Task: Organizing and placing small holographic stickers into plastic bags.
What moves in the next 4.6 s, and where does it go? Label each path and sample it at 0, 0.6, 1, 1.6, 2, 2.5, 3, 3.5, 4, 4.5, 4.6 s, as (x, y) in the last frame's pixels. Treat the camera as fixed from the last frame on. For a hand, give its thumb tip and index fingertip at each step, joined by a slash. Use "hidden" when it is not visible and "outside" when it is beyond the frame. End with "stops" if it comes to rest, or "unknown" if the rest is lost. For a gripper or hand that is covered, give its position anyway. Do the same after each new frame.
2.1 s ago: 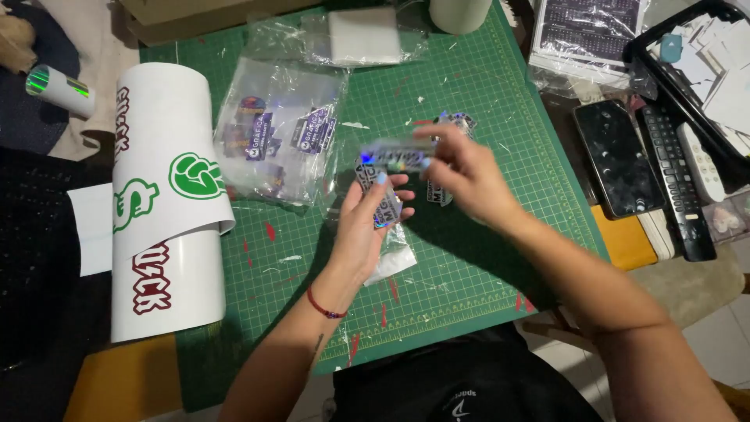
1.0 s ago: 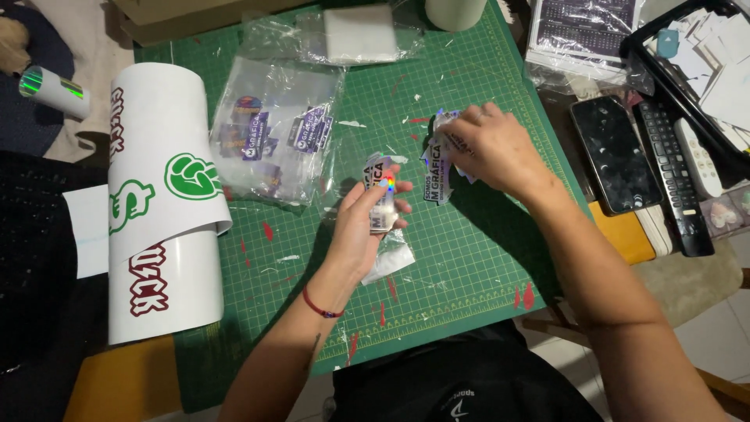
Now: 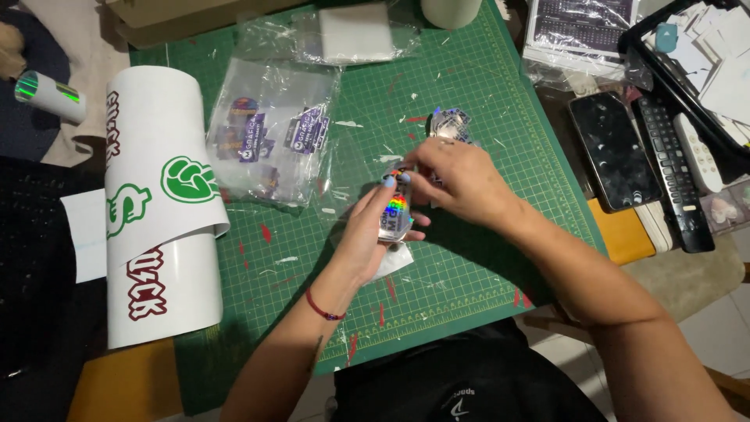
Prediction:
stack of holographic stickers: (394, 211) (386, 197) (381, 195) (372, 195) (372, 192) (376, 192) (366, 188) (364, 188) (368, 194) (374, 193) (374, 192)
holographic sticker: (395, 207) (386, 197) (381, 195) hidden hidden hidden hidden hidden hidden hidden hidden
holographic sticker: hidden hidden (429, 133) (384, 173) (374, 192) (376, 192) hidden hidden hidden hidden hidden
holographic sticker: hidden hidden hidden hidden hidden hidden (419, 126) (365, 185) (368, 194) hidden hidden
left hand: (393, 180)/(409, 188) (393, 185)/(398, 187) (367, 169)/(394, 176) (353, 168)/(374, 168) (364, 177)/(376, 172) (389, 187)/(385, 178) (348, 168)/(374, 164) (348, 170)/(366, 166) (380, 178)/(378, 178) stops
right hand: (407, 177)/(408, 165) (440, 169)/(442, 150) (450, 128)/(445, 121) (402, 192)/(383, 167) (415, 189)/(388, 162) (441, 180)/(443, 148) (447, 139)/(442, 113) (386, 214)/(366, 195) (451, 132)/(443, 113) (444, 149)/(450, 140) (451, 138)/(452, 134)

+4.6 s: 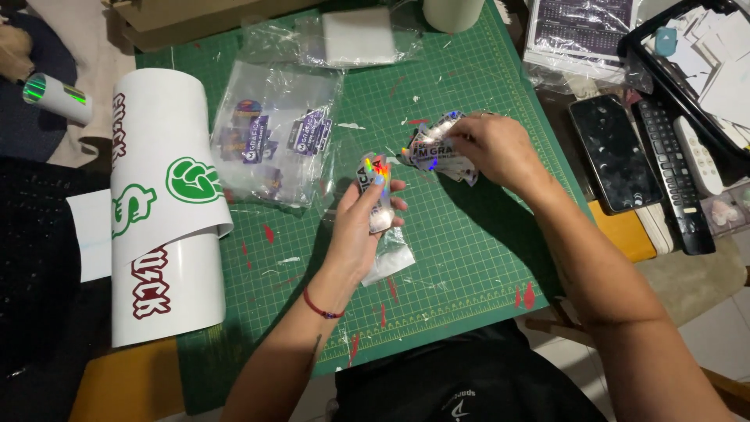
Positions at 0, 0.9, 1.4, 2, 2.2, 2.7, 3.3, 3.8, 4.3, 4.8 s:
stack of holographic stickers: (376, 193) (396, 214) (397, 212) (386, 200) (386, 199) (386, 199) (399, 220) (387, 200) (383, 198) (397, 215)
holographic sticker: (434, 148) (402, 194) (400, 208) (386, 200) (386, 199) (386, 199) hidden hidden hidden hidden
holographic sticker: hidden hidden hidden hidden hidden (438, 125) (402, 217) (387, 200) (383, 198) hidden
holographic sticker: hidden hidden hidden hidden hidden hidden hidden hidden (435, 137) (398, 212)
left hand: (380, 177)/(384, 177) (413, 202)/(411, 194) (407, 196)/(412, 192) (390, 186)/(401, 180) (391, 185)/(402, 181) (391, 185)/(402, 179) (391, 181)/(426, 200) (385, 181)/(398, 184) (377, 178)/(395, 175) (389, 179)/(415, 186)
right hand: (452, 141)/(453, 137) (412, 185)/(411, 163) (417, 178)/(407, 170) (439, 169)/(442, 141) (439, 159)/(438, 148) (453, 128)/(446, 122) (402, 211)/(407, 190) (449, 146)/(451, 125) (450, 137)/(445, 131) (421, 200)/(412, 189)

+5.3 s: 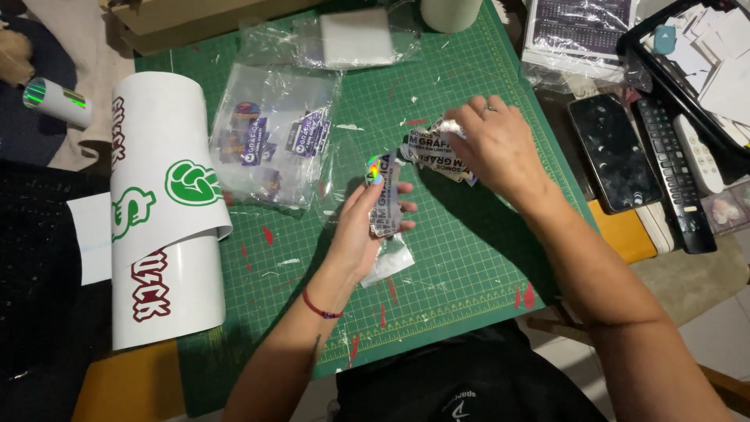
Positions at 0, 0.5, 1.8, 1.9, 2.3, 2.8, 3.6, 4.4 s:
left hand: (379, 178)/(394, 180) (383, 184)/(391, 179) (386, 179)/(401, 186) (394, 187)/(399, 185) (392, 189)/(395, 181) (388, 187)/(391, 180) (373, 179)/(378, 174) (375, 178)/(381, 176)
right hand: (450, 139)/(449, 117) (451, 156)/(460, 138) (402, 192)/(404, 151) (428, 163)/(428, 126) (456, 159)/(459, 135) (474, 126)/(465, 113) (399, 199)/(377, 186) (453, 158)/(459, 136)

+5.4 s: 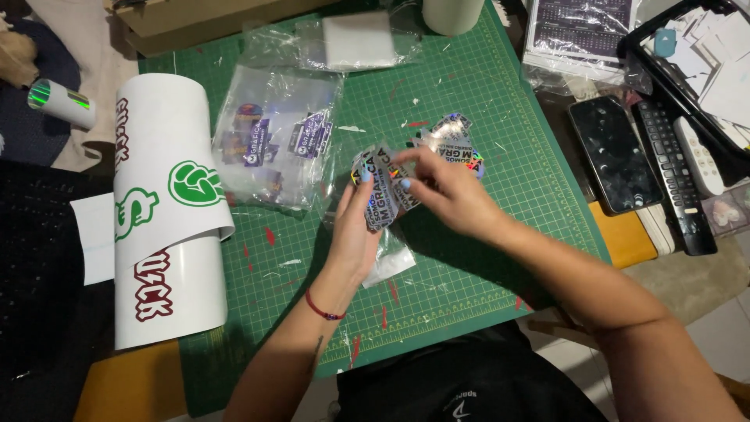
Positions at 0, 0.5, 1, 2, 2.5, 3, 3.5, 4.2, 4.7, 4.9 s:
stack of holographic stickers: (377, 192) (377, 191) (380, 198) (389, 202) (386, 200) (384, 199) (383, 198) (369, 191) stops
loose pile of holographic stickers: (449, 143) (449, 143) (434, 146) (451, 154) stops
holographic sticker: hidden hidden hidden hidden hidden hidden (441, 124) (369, 190) stops
left hand: (368, 178)/(376, 172) (376, 186)/(374, 177) (382, 187)/(387, 183) (379, 178)/(395, 183) (388, 192)/(391, 185) (386, 192)/(393, 183) (385, 189)/(392, 182) (361, 180)/(364, 171) (360, 180)/(366, 179) (367, 180)/(377, 181)
right hand: (408, 188)/(395, 160) (411, 184)/(408, 173) (429, 152)/(412, 133) (416, 175)/(413, 171) (453, 129)/(449, 120) (447, 155)/(445, 134) (462, 121)/(456, 116) (390, 213)/(372, 181) (406, 204)/(394, 203) (452, 159)/(452, 133)

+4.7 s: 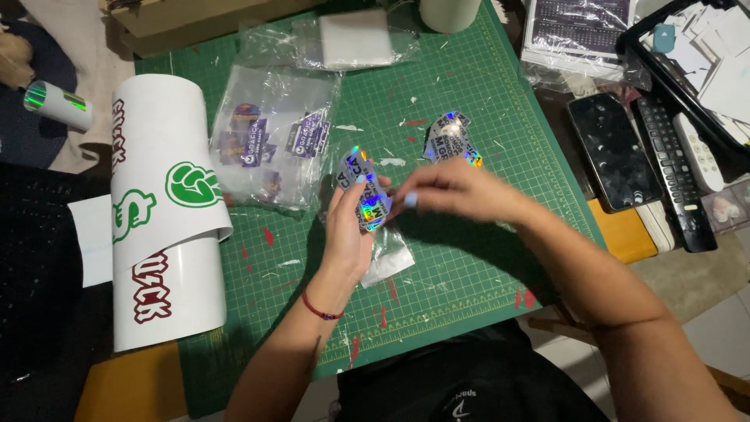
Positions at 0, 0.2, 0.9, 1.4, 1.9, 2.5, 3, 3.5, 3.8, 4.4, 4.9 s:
stack of holographic stickers: (364, 191) (369, 193) (374, 195) (388, 203) (383, 202) (383, 203) (382, 201) (395, 211) (389, 205) stops
holographic sticker: hidden hidden (453, 123) (389, 205) (383, 202) (383, 203) (382, 201) hidden hidden hidden hidden
holographic sticker: hidden hidden hidden hidden hidden hidden (441, 139) (397, 209) (389, 205) stops
left hand: (358, 180)/(364, 179) (365, 180)/(375, 180) (373, 182)/(381, 183) (370, 176)/(394, 184) (388, 187)/(396, 180) (389, 190)/(398, 177) (386, 185)/(396, 177) (411, 201)/(412, 188) (399, 202)/(400, 190) stops
right hand: (405, 203)/(392, 203) (451, 158)/(451, 132) (469, 120)/(462, 106) (391, 215)/(403, 212) (443, 143)/(432, 133) (446, 156)/(437, 122) (460, 122)/(457, 111) (401, 179)/(402, 174) (453, 131)/(440, 121) (457, 131)/(457, 123) (469, 113)/(457, 108)

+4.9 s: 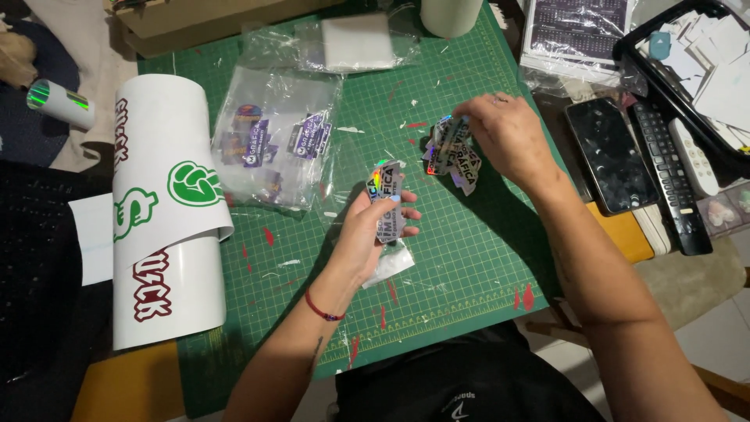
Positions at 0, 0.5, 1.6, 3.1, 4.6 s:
stack of holographic stickers: (387, 203) (386, 203) (368, 192) (381, 198) (389, 209)
left hand: (396, 200)/(397, 186) (396, 199)/(400, 183) (355, 178)/(363, 173) (387, 188)/(391, 183) (391, 188)/(400, 188)
right hand: (468, 115)/(456, 110) (466, 135)/(447, 110) (399, 203)/(384, 162) (461, 115)/(447, 102) (416, 187)/(382, 162)

